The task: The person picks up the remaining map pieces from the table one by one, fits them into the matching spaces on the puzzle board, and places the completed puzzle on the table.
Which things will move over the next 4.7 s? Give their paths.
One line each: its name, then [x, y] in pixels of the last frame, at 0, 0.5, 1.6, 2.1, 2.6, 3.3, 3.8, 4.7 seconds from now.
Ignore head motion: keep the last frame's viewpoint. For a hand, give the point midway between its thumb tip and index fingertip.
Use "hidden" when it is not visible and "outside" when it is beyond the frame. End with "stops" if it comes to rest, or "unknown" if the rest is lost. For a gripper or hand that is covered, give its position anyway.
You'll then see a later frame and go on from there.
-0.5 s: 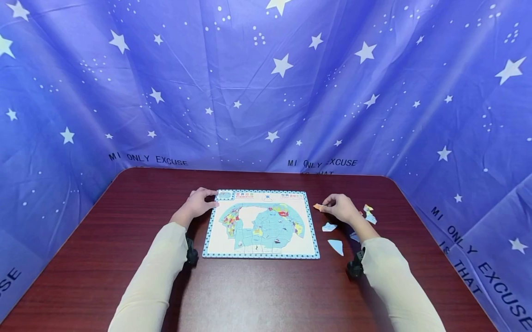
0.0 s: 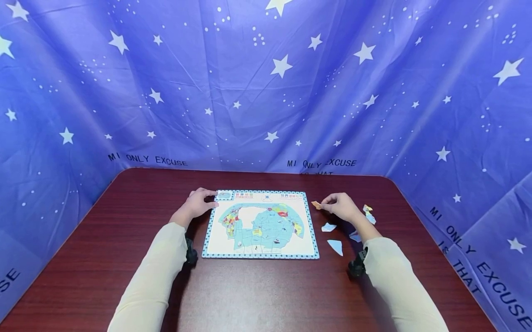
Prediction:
orange map puzzle piece: [317, 205] [313, 204] [302, 203] [297, 203] [292, 203] [285, 205] [279, 206] [268, 208]
right hand: [326, 207] [321, 206] [309, 203] [304, 203] [298, 203] [291, 204] [285, 206] [274, 207]

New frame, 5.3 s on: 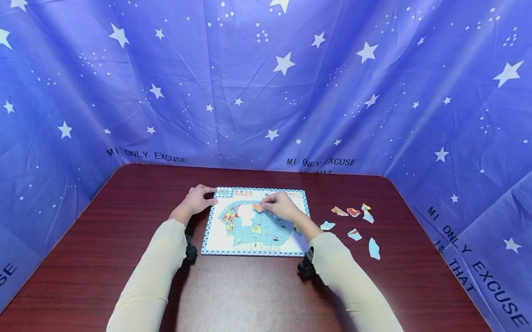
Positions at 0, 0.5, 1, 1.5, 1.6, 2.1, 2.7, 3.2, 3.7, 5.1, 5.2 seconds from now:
orange map puzzle piece: [258, 207] [250, 209] [246, 210] stops
right hand: [263, 206] [255, 206] [251, 207] stops

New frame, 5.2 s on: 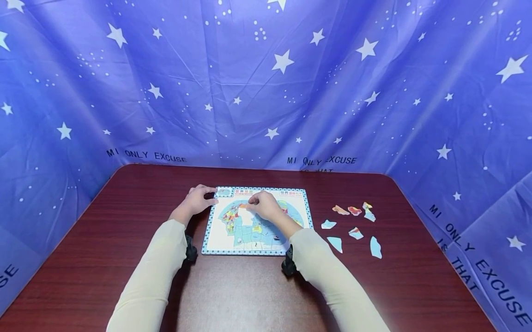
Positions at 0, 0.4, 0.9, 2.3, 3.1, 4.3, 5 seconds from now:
right hand: [250, 206] [250, 206] [250, 206] [259, 204] [279, 200] [319, 198] [338, 203]

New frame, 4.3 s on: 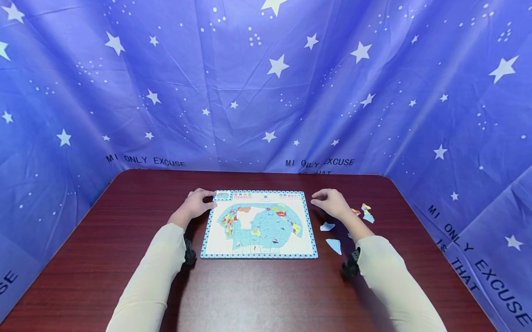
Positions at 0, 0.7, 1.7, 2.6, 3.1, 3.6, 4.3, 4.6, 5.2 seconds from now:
elongated orange map puzzle piece: [338, 212] [338, 212] [338, 212] [337, 211] [338, 211] [337, 212] [334, 210] [331, 208] [323, 207]
right hand: [317, 200] [337, 204] [345, 214] [344, 214] [344, 214] [344, 212] [341, 211] [338, 209] [330, 207]

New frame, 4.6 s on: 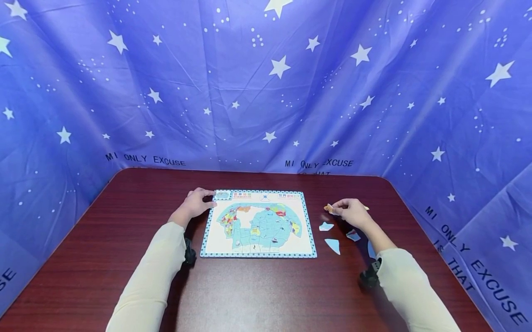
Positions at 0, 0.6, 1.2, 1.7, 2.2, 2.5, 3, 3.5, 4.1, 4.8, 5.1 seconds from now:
elongated orange map puzzle piece: [330, 208] [323, 207] [315, 206] [310, 205] [302, 206] [298, 205] [290, 205] [285, 206] [280, 207] [273, 208] [270, 208]
right hand: [337, 209] [329, 208] [321, 206] [315, 205] [307, 207] [303, 206] [294, 207] [289, 208] [284, 208] [276, 208] [273, 209]

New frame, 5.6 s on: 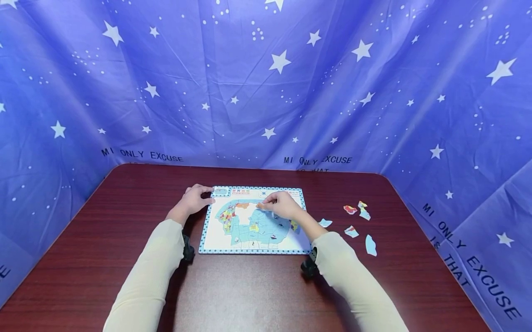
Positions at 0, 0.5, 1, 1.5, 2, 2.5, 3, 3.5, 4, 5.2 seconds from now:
elongated orange map puzzle piece: [262, 206] [256, 207] [253, 208] stops
right hand: [266, 207] [260, 208] [257, 208] [257, 206] [257, 205] [258, 203] [258, 203] [254, 205] stops

